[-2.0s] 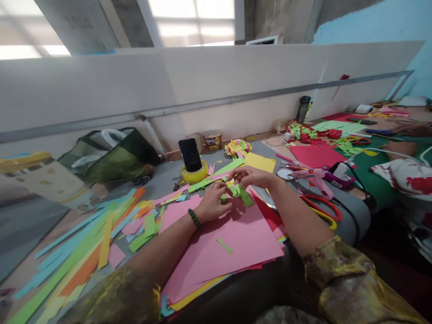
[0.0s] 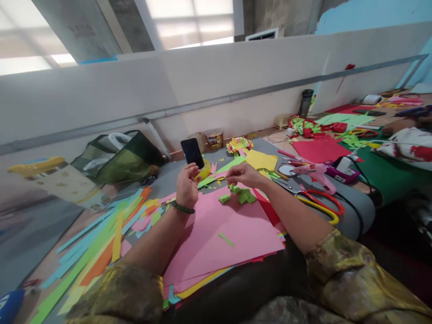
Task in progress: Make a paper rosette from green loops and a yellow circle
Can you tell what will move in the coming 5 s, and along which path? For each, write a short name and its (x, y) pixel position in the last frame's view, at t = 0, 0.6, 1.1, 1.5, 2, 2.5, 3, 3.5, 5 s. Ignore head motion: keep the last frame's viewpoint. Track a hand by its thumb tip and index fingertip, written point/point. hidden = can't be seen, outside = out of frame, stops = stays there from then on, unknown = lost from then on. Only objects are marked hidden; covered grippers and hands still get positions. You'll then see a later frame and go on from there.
short pink paper strip: (221, 179) (220, 186) (238, 152) (241, 152) (236, 155) (238, 154) (240, 152) (232, 154) (231, 157)
left hand: (193, 166)/(193, 165) (234, 192)/(233, 190) (218, 173)/(219, 176) (220, 177)/(218, 182) (248, 216)/(248, 195) (226, 185)/(234, 184) (224, 196)/(225, 189) (223, 201)/(214, 202) (152, 218)/(149, 218)
right hand: (222, 182)/(226, 180) (219, 187)/(223, 186) (237, 151)/(239, 153) (238, 147)/(241, 152) (231, 153)/(236, 159) (232, 152)/(236, 159) (236, 149)/(234, 160) (237, 152)/(237, 158) (229, 164)/(233, 166)

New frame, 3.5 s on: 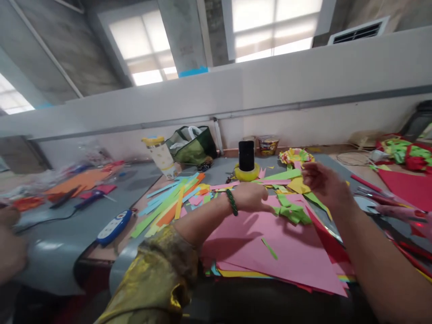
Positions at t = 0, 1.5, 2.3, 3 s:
orange paper loop: hidden hidden (188, 178) (234, 205)
left hand: (274, 210)/(264, 207) (205, 199)/(203, 197) (195, 178)/(195, 175) (223, 195)/(222, 188)
right hand: (308, 165)/(303, 171) (291, 175)/(293, 177) (294, 172)/(294, 176) (287, 174)/(295, 177)

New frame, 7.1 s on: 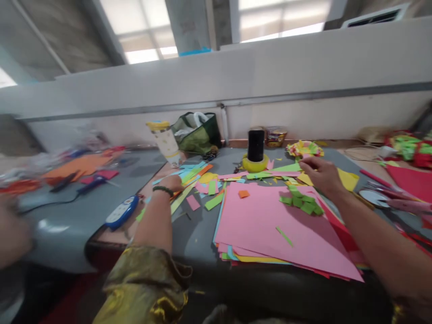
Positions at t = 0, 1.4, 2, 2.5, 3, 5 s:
short pink paper strip: (301, 161) (293, 175) (290, 175) (292, 174) (292, 174) (306, 162)
right hand: (298, 165)/(297, 167) (288, 171)/(296, 177) (288, 175)/(295, 178) (288, 174)/(293, 179) (290, 176)/(294, 178) (303, 167)/(300, 168)

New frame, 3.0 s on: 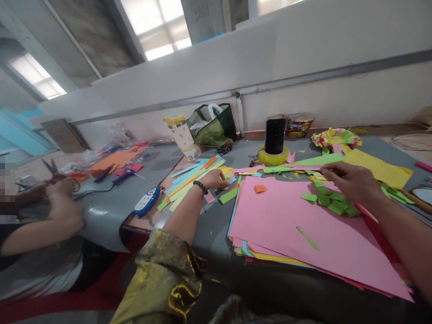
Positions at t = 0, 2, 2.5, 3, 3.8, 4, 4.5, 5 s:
short pink paper strip: (320, 168) (340, 153) (287, 176) (289, 188) (295, 195) (282, 202) (293, 237) (291, 215)
right hand: (318, 170)/(322, 173) (336, 160)/(331, 161) (293, 179)/(292, 174) (297, 183)/(294, 179) (309, 198)/(301, 189) (341, 207)/(329, 199) outside (301, 240)/(308, 240)

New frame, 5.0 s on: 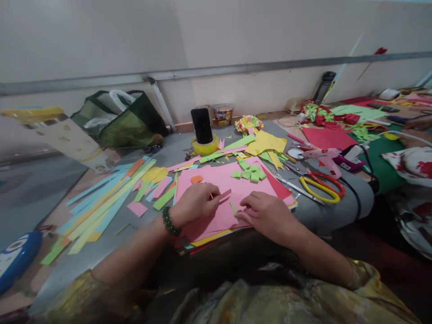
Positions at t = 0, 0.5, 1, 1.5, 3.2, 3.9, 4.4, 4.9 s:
pink hot glue gun: (328, 157) (328, 157) (328, 157) (328, 157) hidden (271, 157) (321, 147) (319, 154)
short pink paper strip: (224, 195) (220, 187) (229, 199) hidden (233, 203) (234, 201) (229, 199) (223, 179)
left hand: (218, 196)/(216, 205) (217, 187)/(215, 196) (222, 197)/(222, 202) (217, 201)/(222, 206) (223, 208)/(223, 214) (223, 201)/(222, 203) (228, 199)/(222, 203) (226, 183)/(216, 194)
right hand: (233, 212)/(239, 210) (231, 236)/(223, 213) (277, 194)/(271, 194) (314, 165)/(328, 167) unknown

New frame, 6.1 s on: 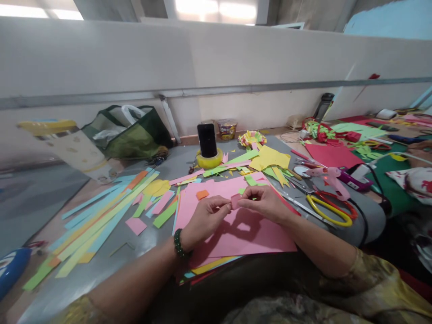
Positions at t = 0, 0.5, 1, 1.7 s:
left hand: (231, 206)/(231, 216) (229, 206)/(230, 218) (230, 207)/(228, 221) (240, 213)/(236, 214)
right hand: (233, 203)/(243, 205) (234, 203)/(243, 205) (236, 204)/(241, 196) (238, 204)/(241, 193)

